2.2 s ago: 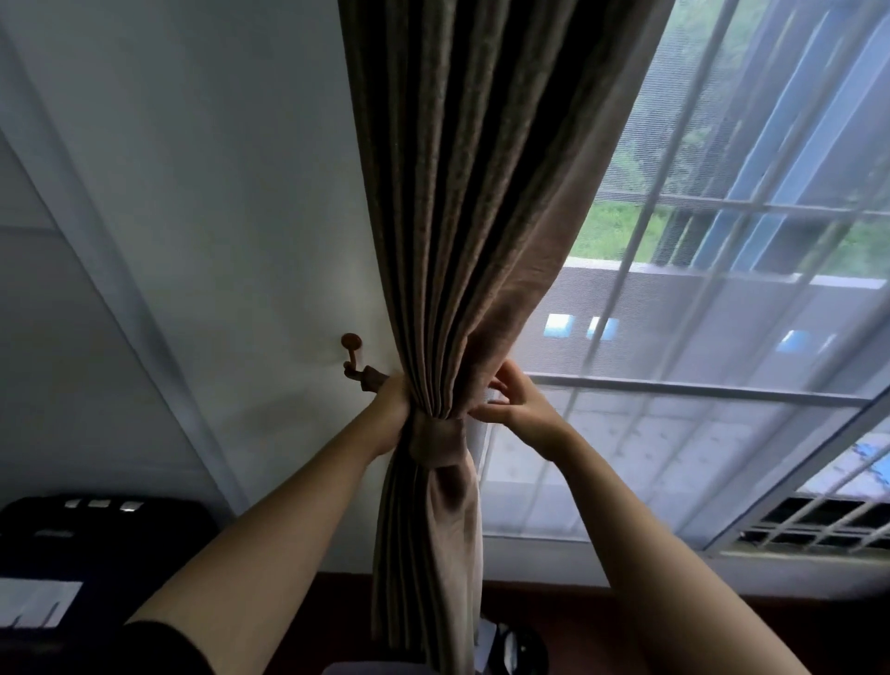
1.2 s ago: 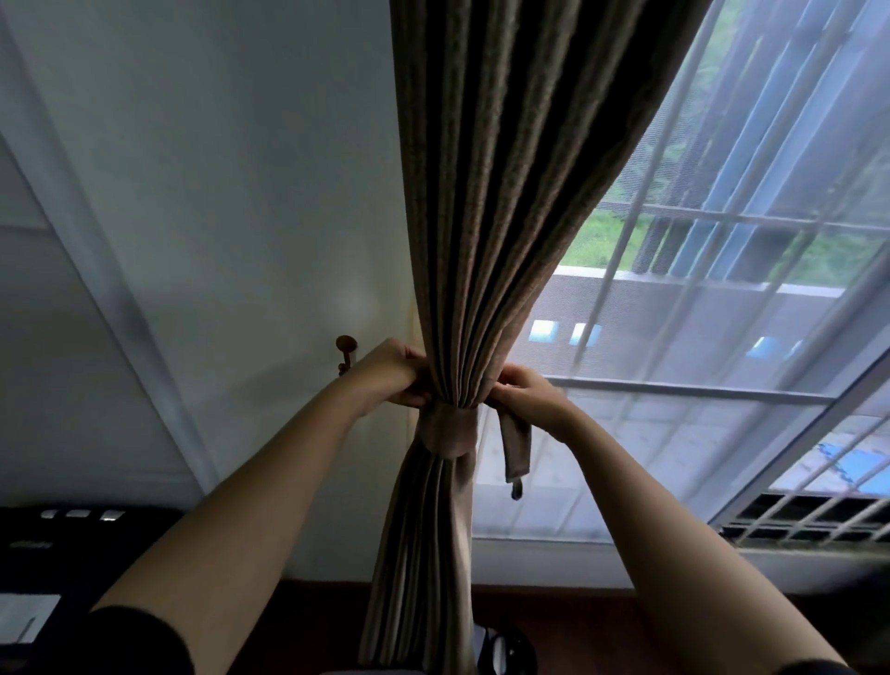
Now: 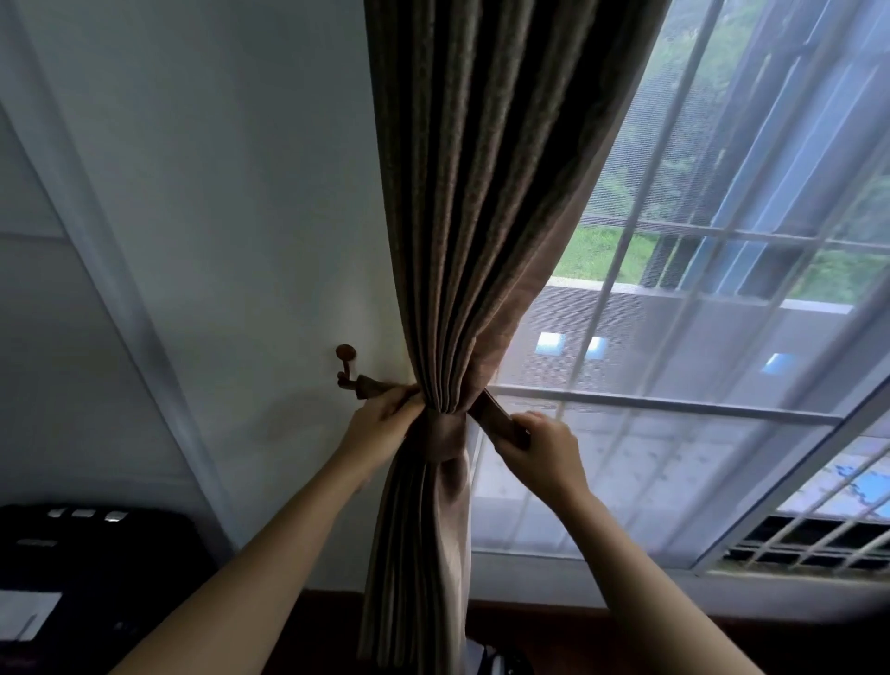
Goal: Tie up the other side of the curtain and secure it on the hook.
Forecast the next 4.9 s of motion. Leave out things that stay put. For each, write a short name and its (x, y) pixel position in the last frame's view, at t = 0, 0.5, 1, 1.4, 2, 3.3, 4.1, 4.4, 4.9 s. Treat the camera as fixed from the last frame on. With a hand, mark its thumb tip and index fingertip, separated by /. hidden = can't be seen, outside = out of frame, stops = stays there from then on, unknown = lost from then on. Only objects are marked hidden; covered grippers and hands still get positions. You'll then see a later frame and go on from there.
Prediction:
brown pleated curtain: (466, 278) (469, 295) (475, 290) (471, 278) (440, 275) (430, 295) (386, 309) (400, 311) (404, 302)
brown fabric curtain tieback: (446, 434) (437, 447) (428, 440) (383, 412) (368, 402) (397, 401) (374, 397) stops
left hand: (431, 392)/(436, 391) (461, 444)/(440, 464) (425, 446)/(440, 429) (349, 393)/(344, 385) (346, 373)/(347, 378) (343, 385)/(344, 391) (356, 477)/(349, 481) (352, 454)/(349, 447) (341, 422)/(350, 424)
right hand: (494, 439)/(506, 446) (418, 524)/(418, 519) (416, 403)/(473, 361) (403, 377)/(459, 354) (370, 363)/(441, 339) (385, 419)/(435, 386) (398, 479)/(375, 420) (394, 457)/(398, 444) (431, 420)/(430, 416)

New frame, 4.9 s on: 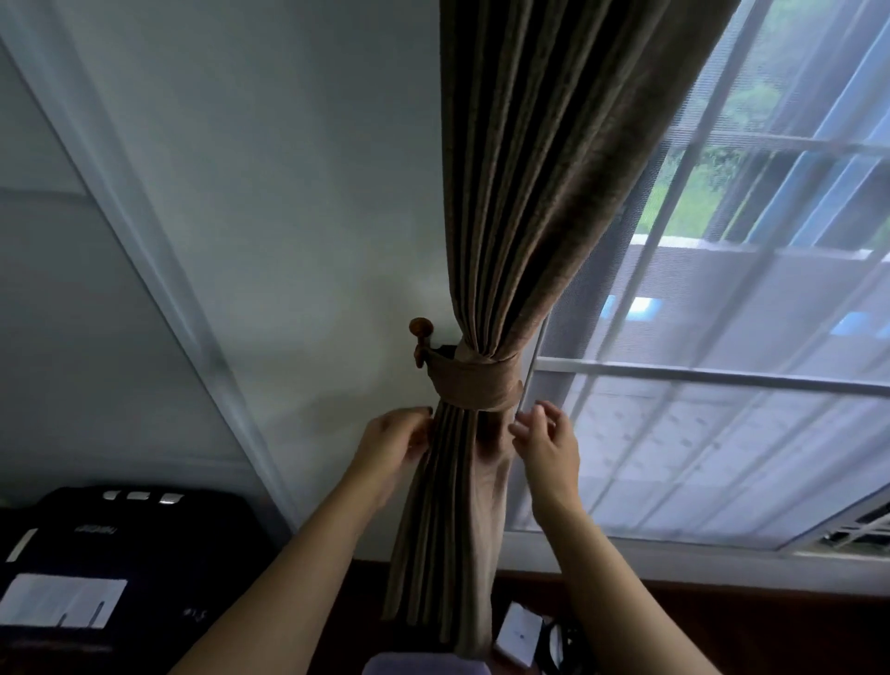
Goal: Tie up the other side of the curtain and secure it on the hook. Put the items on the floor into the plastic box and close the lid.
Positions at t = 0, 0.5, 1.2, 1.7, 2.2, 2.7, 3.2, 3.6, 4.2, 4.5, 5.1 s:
brown pleated curtain: (508, 264) (499, 262) (472, 279) (521, 269) (507, 267) (453, 599) stops
clear purple plastic lid: (426, 665) (426, 665) (426, 665) (426, 665) (426, 665) (426, 665) (426, 665) (426, 665) outside outside outside
left hand: (425, 411)/(434, 413) (436, 396)/(446, 400) (425, 461)/(417, 476) (447, 438)/(437, 443) (428, 457)/(418, 440) (458, 622)/(436, 592) outside outside outside outside outside
right hand: (534, 407)/(530, 403) (490, 404)/(467, 403) (460, 470)/(438, 428) (487, 457)/(497, 458) (479, 496)/(488, 479) (555, 635)/(558, 586) outside/(561, 671) outside outside outside outside

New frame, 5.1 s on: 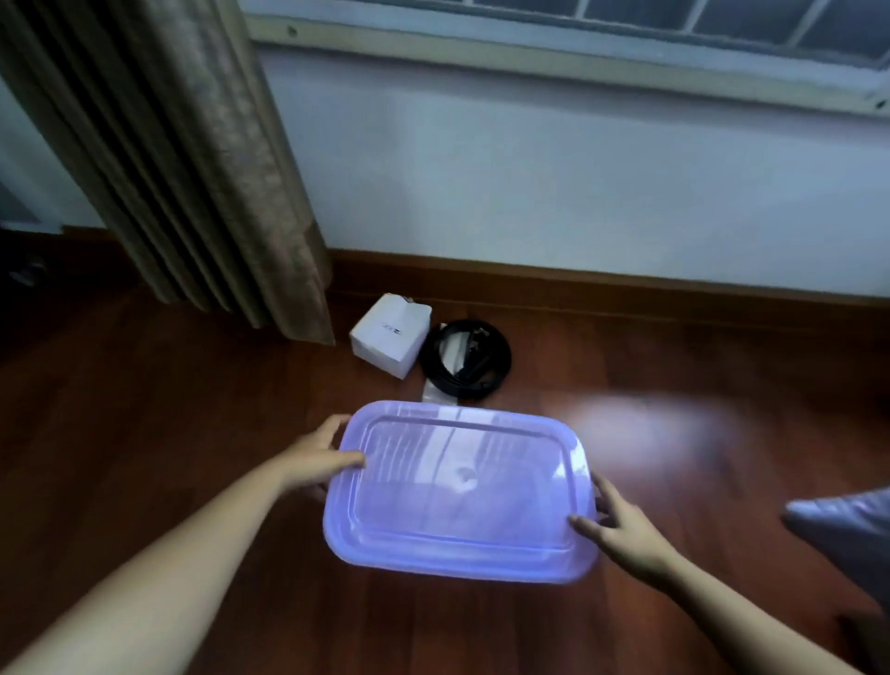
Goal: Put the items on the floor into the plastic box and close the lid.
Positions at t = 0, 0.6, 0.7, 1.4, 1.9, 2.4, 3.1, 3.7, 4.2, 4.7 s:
clear purple plastic box: (460, 497) (474, 508) (473, 509) (471, 510) (478, 512) (477, 510) stops
clear purple plastic lid: (460, 488) (473, 498) (472, 499) (469, 499) (594, 411) (650, 427) (638, 435) stops
left hand: (367, 460)/(360, 421) (404, 435)/(380, 429) (400, 432)/(375, 428) (393, 419)/(370, 424) (406, 406)/(384, 376) (376, 462)/(370, 407) (401, 439)/(380, 386) (404, 373)/(385, 336) (409, 347)/(392, 332) (414, 367)/(395, 336)
right hand: (569, 525)/(582, 472) (577, 509)/(604, 479) (577, 506)/(605, 478) (592, 502)/(607, 474) (701, 480)/(710, 453) (667, 488)/(696, 475) (564, 468)/(592, 435) (587, 502)/(593, 439) stops

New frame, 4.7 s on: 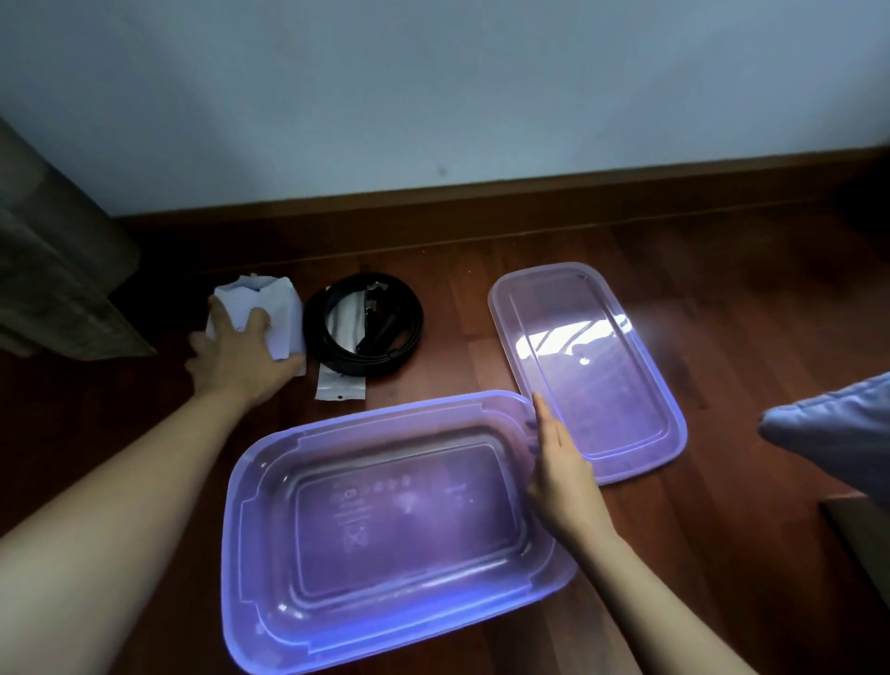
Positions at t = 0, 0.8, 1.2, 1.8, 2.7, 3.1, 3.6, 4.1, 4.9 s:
small white cardboard box: (257, 319) (345, 506) (345, 485) (339, 497) stops
coiled black cable: (363, 323) (363, 323) (363, 323) (363, 323) (375, 322) (395, 322) (465, 351) (469, 494) (470, 494)
left hand: (298, 356)/(263, 320) (369, 607)/(343, 529) (356, 645)/(326, 535) (336, 317)/(299, 333) (376, 296)/(320, 292) (373, 307)/(342, 297) (438, 325)/(430, 318) (461, 451)/(438, 428) (446, 341)/(435, 335)
right hand: (543, 471)/(539, 391) (543, 470)/(538, 392) (541, 467)/(540, 390) (545, 470)/(537, 392) (547, 475)/(540, 393) (547, 474)/(539, 390) (537, 442)/(533, 395) (508, 466)/(529, 391) (504, 464)/(532, 391)

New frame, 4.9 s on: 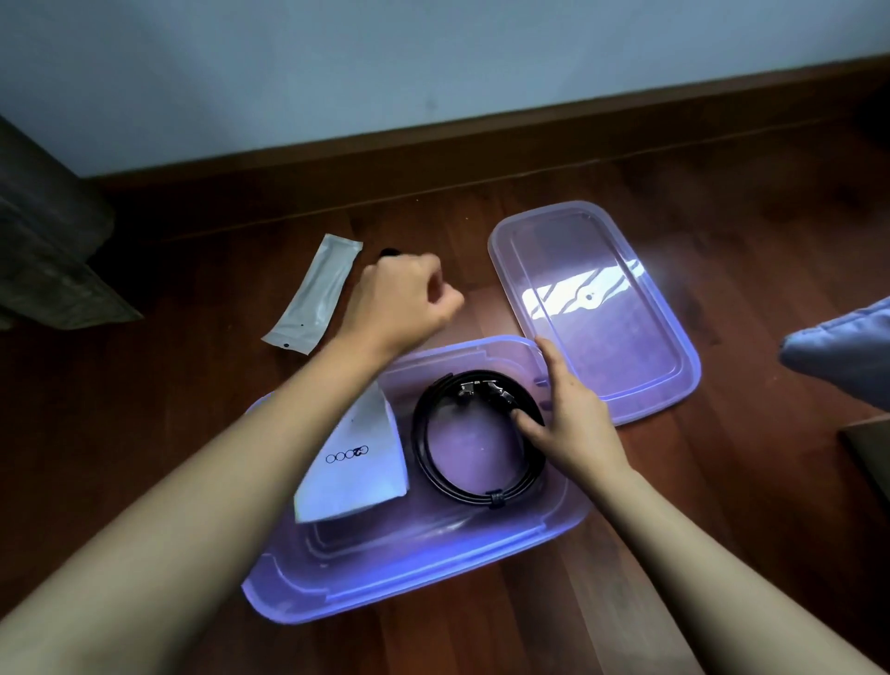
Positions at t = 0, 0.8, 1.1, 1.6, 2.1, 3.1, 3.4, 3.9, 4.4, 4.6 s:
long white plastic packet: (314, 294) (314, 294) (314, 294) (317, 286) (364, 339) (425, 474) (429, 474) stops
small black cylinder: (388, 255) (479, 425) (488, 434) (480, 445) stops
left hand: (444, 284)/(433, 281) (474, 442)/(495, 430) (484, 449)/(499, 437) (328, 323)/(313, 302) (358, 306)/(381, 299) (432, 411)/(420, 380) (430, 404)/(422, 377) (413, 404)/(416, 386) (405, 396)/(421, 382) (396, 380)/(400, 348)
right hand: (513, 409)/(539, 333) (521, 408)/(536, 334) (522, 410)/(535, 333) (522, 409)/(535, 334) (543, 373)/(574, 324) (441, 511)/(456, 460) (455, 544)/(445, 423) (444, 501)/(432, 407) (476, 426)/(481, 380) (612, 368)/(643, 374)

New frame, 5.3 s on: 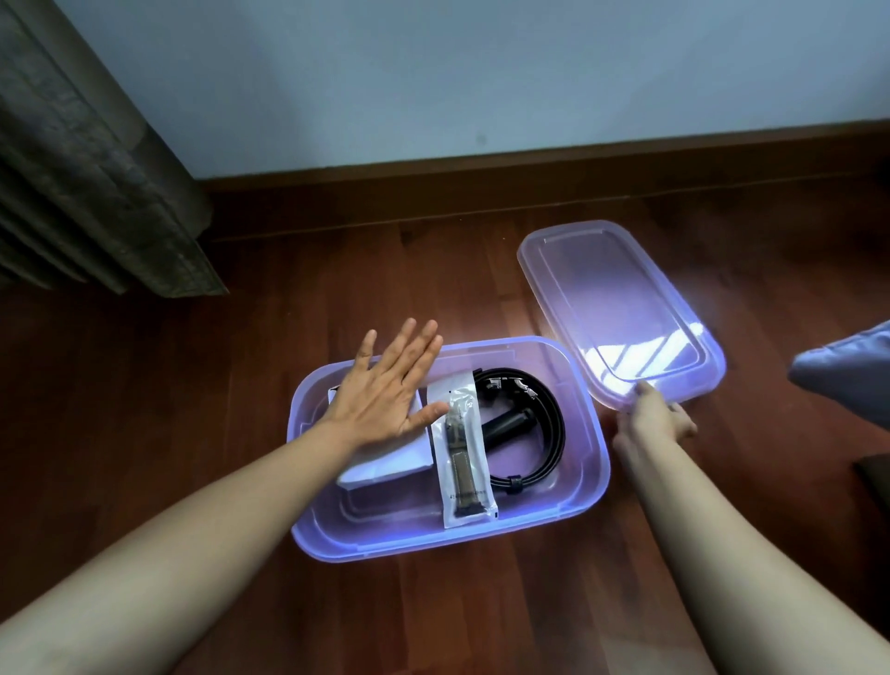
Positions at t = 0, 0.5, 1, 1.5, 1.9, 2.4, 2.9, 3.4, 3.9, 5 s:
clear purple plastic box: (449, 448) (449, 448) (449, 448) (448, 450) (450, 449) (451, 456) (352, 437) outside outside outside
clear purple plastic lid: (620, 313) (614, 235) (459, 416) (449, 436) (451, 436) (452, 441) (362, 420) outside outside outside
small white cardboard box: (382, 438) (382, 438) (382, 438) (382, 438) (382, 438) (378, 436) (276, 425) outside outside outside
coiled black cable: (508, 429) (508, 429) (508, 429) (508, 429) (508, 429) (506, 431) (408, 410) outside outside outside
long white plastic packet: (462, 450) (462, 450) (462, 450) (462, 450) (462, 450) (462, 456) (368, 436) outside outside outside
small black cylinder: (506, 427) (506, 427) hidden hidden hidden hidden (412, 411) hidden hidden hidden
left hand: (443, 397)/(431, 336) (346, 294)/(361, 282) (303, 400)/(288, 374) (302, 406)/(295, 387) (285, 376)/(311, 409) (288, 443)/(332, 479) (146, 448)/(195, 503) outside outside outside
right hand: (637, 383)/(665, 403) (690, 333)/(659, 312) (603, 392)/(588, 366) (576, 400)/(577, 377) (560, 367)/(563, 389) (566, 396)/(562, 413) (453, 384)/(464, 398) (52, 450)/(111, 447) outside/(13, 357) (19, 366)/outside

